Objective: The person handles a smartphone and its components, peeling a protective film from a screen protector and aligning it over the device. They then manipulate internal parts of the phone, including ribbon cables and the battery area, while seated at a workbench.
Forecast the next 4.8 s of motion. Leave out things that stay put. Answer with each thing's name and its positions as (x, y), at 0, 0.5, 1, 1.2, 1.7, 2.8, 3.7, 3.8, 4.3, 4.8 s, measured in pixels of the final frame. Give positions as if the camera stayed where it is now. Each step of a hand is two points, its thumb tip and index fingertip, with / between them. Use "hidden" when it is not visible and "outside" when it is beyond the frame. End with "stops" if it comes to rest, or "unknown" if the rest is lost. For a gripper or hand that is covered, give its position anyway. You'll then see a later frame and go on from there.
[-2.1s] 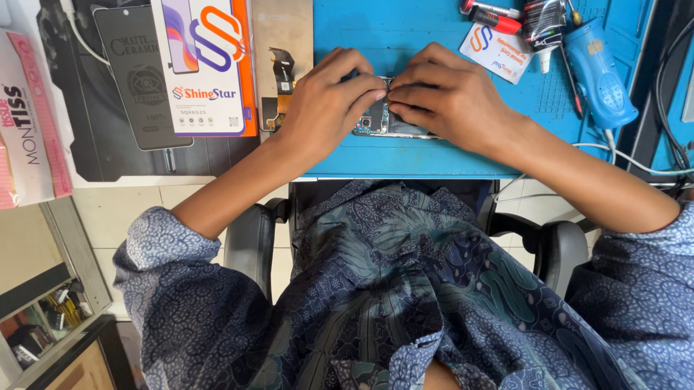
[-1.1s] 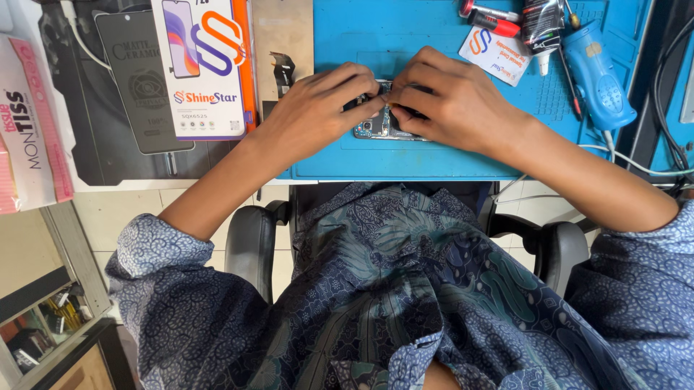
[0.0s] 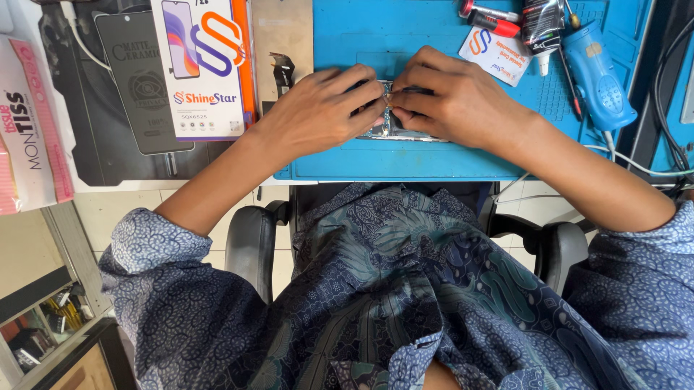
opened smartphone with exposed circuit board: (390, 117) (390, 117) (392, 117) (392, 117) (389, 117) (484, 208) (488, 220) (485, 219) (478, 196) (474, 189)
left hand: (374, 124)/(374, 99) (378, 125)/(372, 105) (380, 126)/(376, 106) (380, 125)/(370, 107) (376, 136)/(376, 91) (499, 267)/(510, 148) (452, 277)/(467, 177) (445, 276)/(461, 175) (434, 263)/(451, 144) (419, 256)/(443, 133)
right hand: (400, 115)/(400, 106) (401, 114)/(401, 105) (401, 116)/(401, 105) (401, 115)/(401, 104) (398, 115)/(396, 99) (516, 186)/(536, 147) (513, 239)/(572, 198) (511, 244)/(555, 209) (502, 219)/(529, 194) (501, 223)/(512, 193)

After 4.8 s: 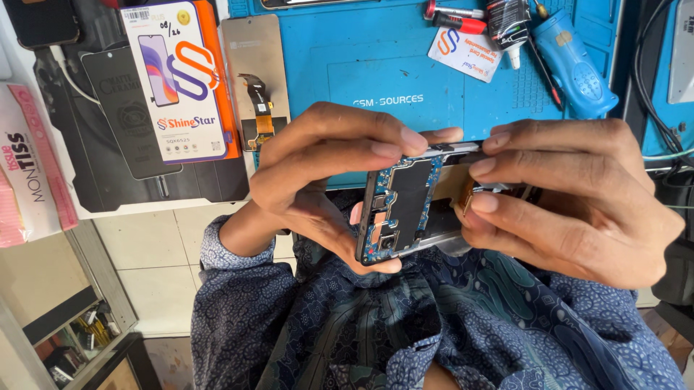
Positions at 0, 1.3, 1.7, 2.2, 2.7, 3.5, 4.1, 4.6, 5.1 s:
opened smartphone with exposed circuit board: (434, 200) (424, 196) (428, 194) (426, 194) (431, 182) (433, 183) (425, 184) (423, 150) (410, 133)
left hand: (389, 268)/(387, 153) (396, 260)/(390, 151) (405, 255)/(396, 147) (416, 246)/(408, 144) (424, 234)/(409, 127) (428, 235)/(416, 137) (412, 232)/(409, 121) (387, 198)/(400, 67) (352, 146)/(402, 75)
right hand: (472, 229)/(470, 202) (449, 212)/(446, 196) (451, 222)/(450, 191) (443, 199)/(446, 177) (450, 172)/(463, 154) (442, 187)/(456, 167) (436, 185)/(437, 165) (445, 141)/(448, 121) (441, 123)/(467, 91)

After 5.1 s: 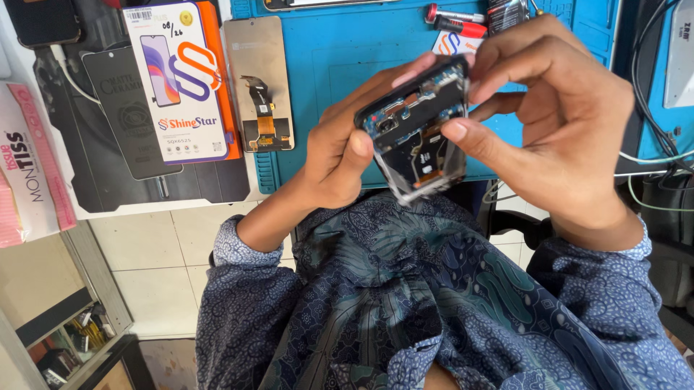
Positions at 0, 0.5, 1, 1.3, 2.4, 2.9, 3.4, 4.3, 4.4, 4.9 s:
opened smartphone with exposed circuit board: (419, 130) (413, 129) (415, 126) (415, 132) (417, 134) (415, 133) (420, 134) (427, 141) stops
left hand: (362, 142)/(410, 74) (414, 122)/(381, 32) (408, 123)/(372, 28) (416, 128)/(382, 22) (425, 132)/(410, 48) (427, 133)/(406, 62) (421, 134)/(413, 65) (431, 140)/(423, 70) (432, 142)/(423, 70) (435, 139)/(428, 72)
right hand: (449, 121)/(475, 90) (440, 94)/(456, 72) (447, 108)/(449, 90) (446, 121)/(442, 104) (443, 143)/(465, 105) (444, 123)/(482, 63) (449, 123)/(490, 64) (454, 135)/(505, 79) (454, 136)/(504, 80) (451, 129)/(497, 73)

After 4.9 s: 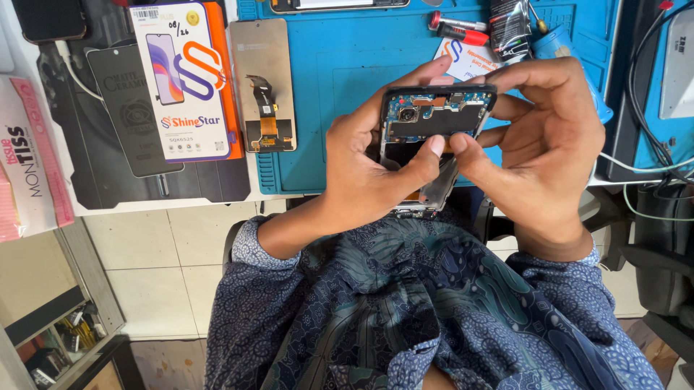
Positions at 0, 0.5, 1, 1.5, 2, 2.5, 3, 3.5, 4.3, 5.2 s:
opened smartphone with exposed circuit board: (432, 141) (434, 142) (436, 140) (424, 130) (426, 131) (427, 129) (426, 129) (437, 134) (436, 134) (398, 106)
left hand: (440, 141)/(435, 75) (428, 136)/(432, 77) (440, 140)/(437, 75) (437, 125)/(410, 58) (434, 129)/(415, 65) (431, 124)/(424, 69) (433, 125)/(423, 73) (421, 146)/(422, 52) (421, 139)/(417, 59) (416, 78)/(393, 31)
right hand: (456, 131)/(503, 78) (456, 132)/(507, 72) (458, 131)/(512, 76) (445, 128)/(487, 57) (446, 123)/(482, 62) (452, 126)/(481, 45) (448, 125)/(478, 55) (461, 111)/(467, 34) (446, 119)/(474, 57) (436, 137)/(484, 41)

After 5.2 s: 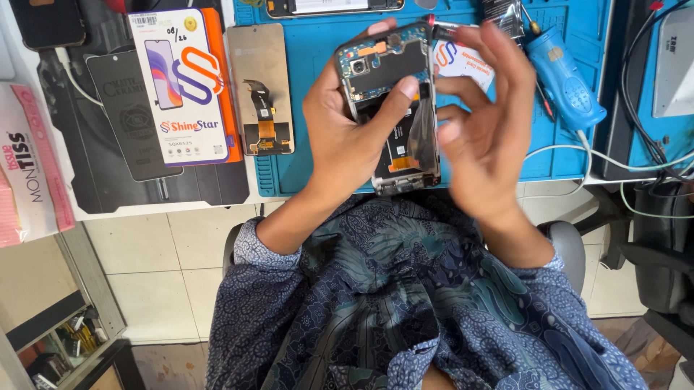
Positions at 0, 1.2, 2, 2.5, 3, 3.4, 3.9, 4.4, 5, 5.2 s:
opened smartphone with exposed circuit board: (394, 106) (386, 85) (386, 85) (384, 86) (385, 86) (382, 86) stops
left hand: (411, 79)/(387, 33) (373, 66)/(353, 24) (378, 61)/(363, 19) (404, 76)/(364, 14) (401, 76)/(372, 15) (398, 71)/(370, 19) (399, 70)/(370, 16) (399, 72)/(370, 25) (399, 76)/(374, 22) (398, 75)/(376, 22)
right hand: (430, 136)/(476, 41) (407, 126)/(409, 83) (446, 91)/(434, 60) (443, 100)/(471, 61) (443, 103)/(469, 71) (439, 105)/(465, 73) (438, 106)/(464, 74) (437, 108)/(458, 77) stops

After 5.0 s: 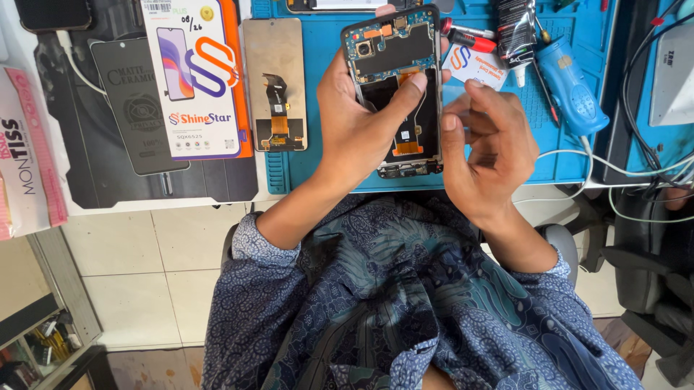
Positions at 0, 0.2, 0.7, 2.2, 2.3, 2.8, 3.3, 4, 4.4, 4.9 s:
opened smartphone with exposed circuit board: (399, 91) (399, 91) (402, 90) (427, 82) (423, 81) (406, 71) (405, 72) (401, 68) (405, 70) (423, 70)
left hand: (419, 78)/(398, 23) (418, 76)/(400, 23) (418, 75)/(401, 20) (446, 120)/(398, 30) (444, 115)/(399, 34) (427, 94)/(358, 4) (422, 97)/outside (416, 91)/outside (419, 92)/(356, 2) (442, 120)/(390, 14)
right hand: (451, 114)/(474, 83) (451, 114)/(474, 82) (454, 114)/(476, 85) (481, 93)/(516, 58) (479, 87)/(513, 49) (451, 138)/(471, 124) (431, 160)/(452, 114) (425, 156)/(439, 119) (432, 155)/(447, 132) (439, 155)/(451, 140)

